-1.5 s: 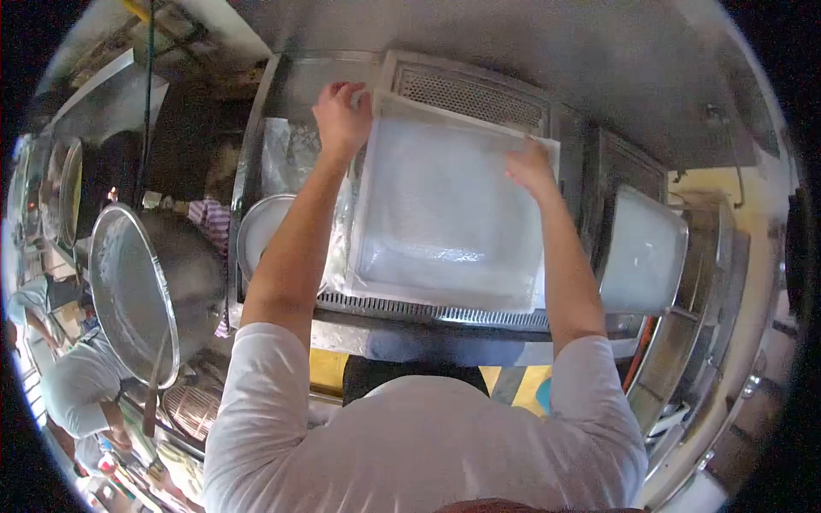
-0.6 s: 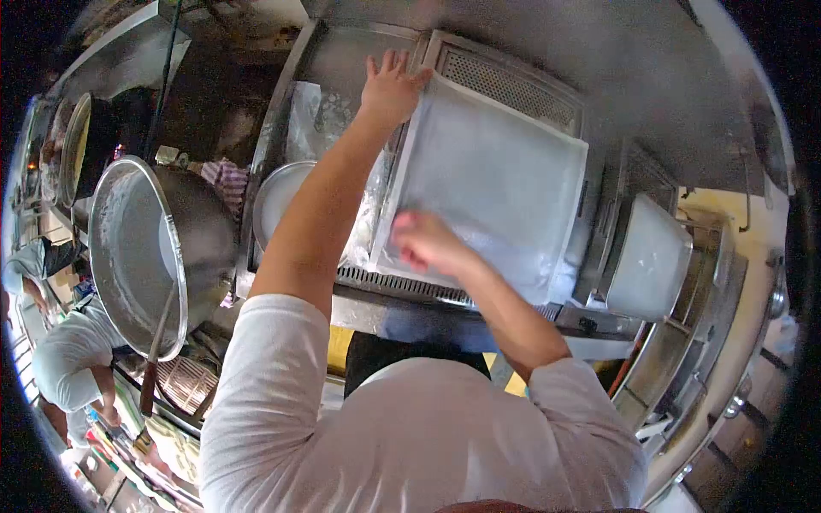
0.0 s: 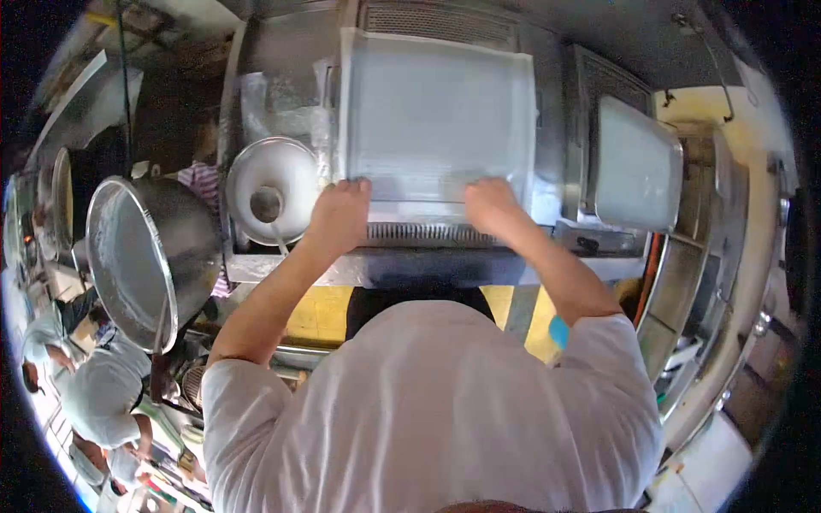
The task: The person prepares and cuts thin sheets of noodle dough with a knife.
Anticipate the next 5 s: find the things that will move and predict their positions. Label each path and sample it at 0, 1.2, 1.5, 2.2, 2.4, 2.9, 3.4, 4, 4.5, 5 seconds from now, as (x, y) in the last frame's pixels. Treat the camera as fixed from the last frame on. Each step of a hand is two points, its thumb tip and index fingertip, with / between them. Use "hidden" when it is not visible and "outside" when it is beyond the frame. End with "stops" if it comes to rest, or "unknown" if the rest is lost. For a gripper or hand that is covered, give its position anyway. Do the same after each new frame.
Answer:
white steaming cloth: (436, 122) (426, 126) (431, 127) (430, 147) stops
long ladle with wooden handle: (159, 333) (159, 333) (159, 333) (159, 333) (159, 333) (159, 333) (159, 333) (159, 333) (122, 277) (167, 312)
left hand: (359, 209)/(363, 193) (379, 282)/(375, 268) (363, 286)/(361, 272) (315, 334)/(312, 322) (318, 342)/(313, 331) (379, 327)/(373, 313) (386, 339)/(380, 325) (258, 397)/(249, 387) (235, 399)/(227, 389) (154, 374)/(146, 363)
right hand: (477, 208)/(476, 204) (513, 49)/(529, 28) (517, 150)/(539, 108) (361, 187)/(363, 189) (382, 187)/(383, 190) (576, 188)/(576, 178) (591, 190)/(593, 192) (184, 408)/(146, 409) (104, 333)/(99, 325) (151, 382)/(151, 375)

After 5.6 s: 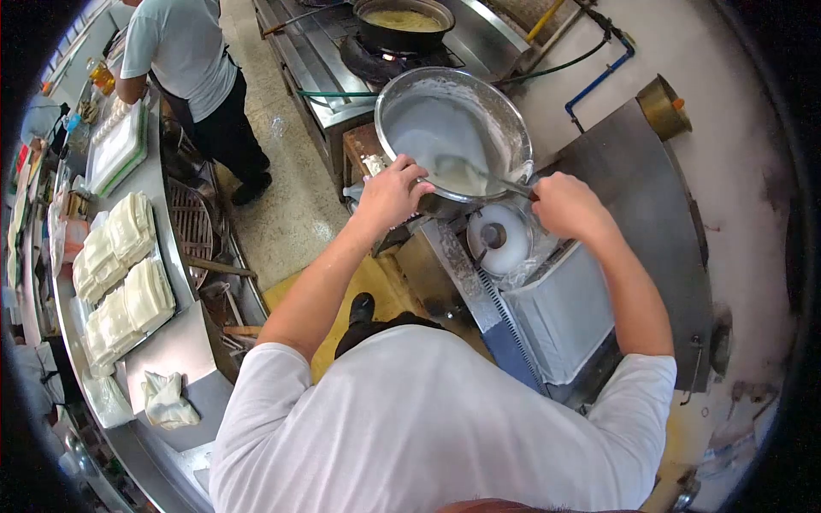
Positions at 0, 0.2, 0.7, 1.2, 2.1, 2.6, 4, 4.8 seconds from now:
long ladle with wooden handle: (503, 183) (468, 188) (497, 187) (500, 178) (472, 168) (479, 168) (394, 113) (381, 109)
small metal measuring scoop: (493, 236) (493, 236) (493, 236) (493, 236) (493, 236) (493, 236) (494, 237) (472, 120)
left hand: (430, 187)/(423, 175) (430, 187)/(423, 175) (431, 187)/(425, 176) (433, 186)/(424, 177) (431, 186)/(425, 178) (432, 185)/(428, 176) (416, 96)/(424, 93) (398, 89)/(406, 86)
right hand: (544, 204)/(546, 203) (513, 214)/(516, 212) (538, 205)/(542, 203) (542, 205)/(545, 203) (518, 206)/(517, 205) (531, 200)/(525, 197) (485, 245)/(491, 255) (494, 133)/(491, 133)

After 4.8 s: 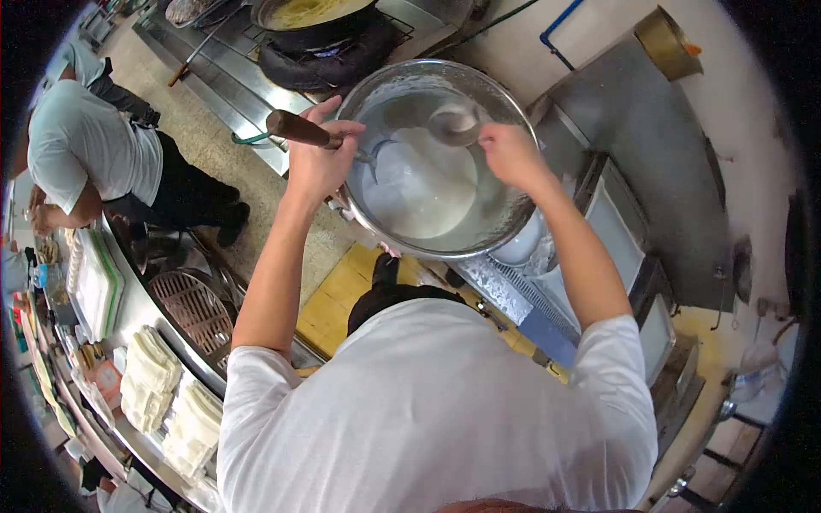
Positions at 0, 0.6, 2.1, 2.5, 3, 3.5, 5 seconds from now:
long ladle with wooden handle: (336, 144) (339, 144) (428, 245) stops
small metal measuring scoop: (454, 124) (419, 149) (565, 188) (639, 254) (628, 275) (621, 283) (647, 293)
left hand: (349, 136)/(358, 126) (343, 150)/(352, 140) (299, 188)/(302, 171) (407, 289)/(399, 284) (524, 303)/(516, 298) (549, 292)/(545, 289) (603, 265)/(600, 239)
right hand: (489, 144)/(484, 142) (440, 162)/(436, 158) (592, 227)/(582, 225) (638, 282)/(635, 280) (620, 288)/(619, 290) (617, 296)/(614, 300) (632, 318)/(637, 306)

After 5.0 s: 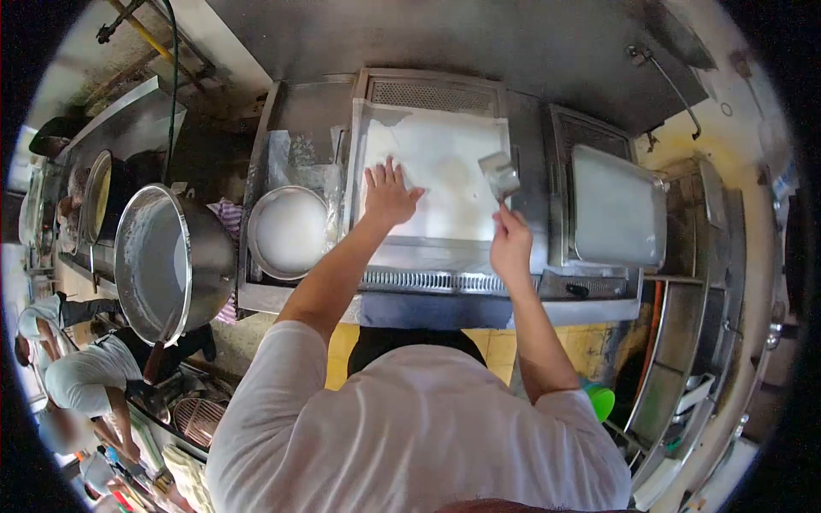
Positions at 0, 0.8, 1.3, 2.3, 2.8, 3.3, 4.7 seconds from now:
small metal measuring scoop: (499, 176) (482, 185) (316, 249) (297, 239) stops
steel steamer lid: hidden hidden outside (277, 511) outside (308, 497) (449, 169)
crumpled cream rag: hidden hidden outside outside outside outside (445, 129)
left hand: (418, 188)/(395, 164) (302, 257)/(297, 255) (274, 356)/(270, 354) outside outside (241, 500)/outside (446, 140)/(431, 123)
right hand: (503, 227)/(498, 204) (506, 230)/(495, 203) (350, 282)/(332, 270) (313, 274)/(314, 276) (517, 187)/(514, 175) (584, 249)/(583, 247) (562, 366)/(565, 360)

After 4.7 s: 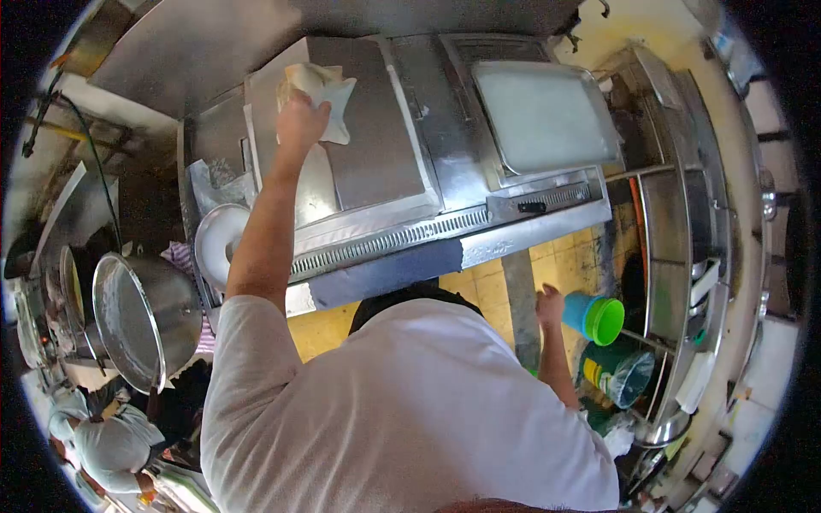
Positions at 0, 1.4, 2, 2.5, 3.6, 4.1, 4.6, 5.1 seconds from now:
left hand: (322, 110)/(305, 100) (336, 295)/(329, 285) (424, 274)/(417, 270) (342, 393)/(350, 360) (407, 437)/(396, 438) (418, 457)/(412, 460) (443, 476)/(442, 487) (454, 467)/(458, 476)
right hand: (540, 290)/(542, 284) (388, 107)/(389, 94) (480, 146)/(496, 151) (381, 368)/(354, 357) outside (505, 512)/outside (519, 503)/(509, 510) (538, 498)/(531, 507)

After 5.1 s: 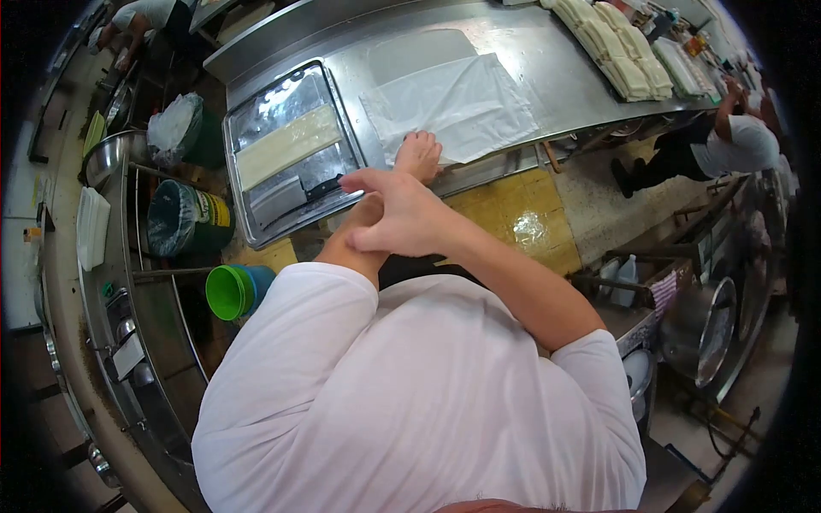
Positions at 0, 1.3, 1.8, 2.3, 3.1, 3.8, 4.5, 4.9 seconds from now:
white steaming cloth: (449, 109) (444, 102) (481, 153) (501, 226) (454, 448) outside (397, 504) (398, 506)
left hand: (439, 171)/(429, 151) (447, 129)/(440, 122) (481, 216)/(477, 215) (479, 270)/(477, 268) (462, 504)/(468, 501) outside (420, 494)/(422, 495) (423, 498)/(424, 497)
right hand: (363, 233)/(352, 177) (485, 125)/(484, 114) (577, 199)/(571, 196) (572, 333)/(569, 331) (404, 506)/(414, 497) outside (371, 498)/(371, 496) outside

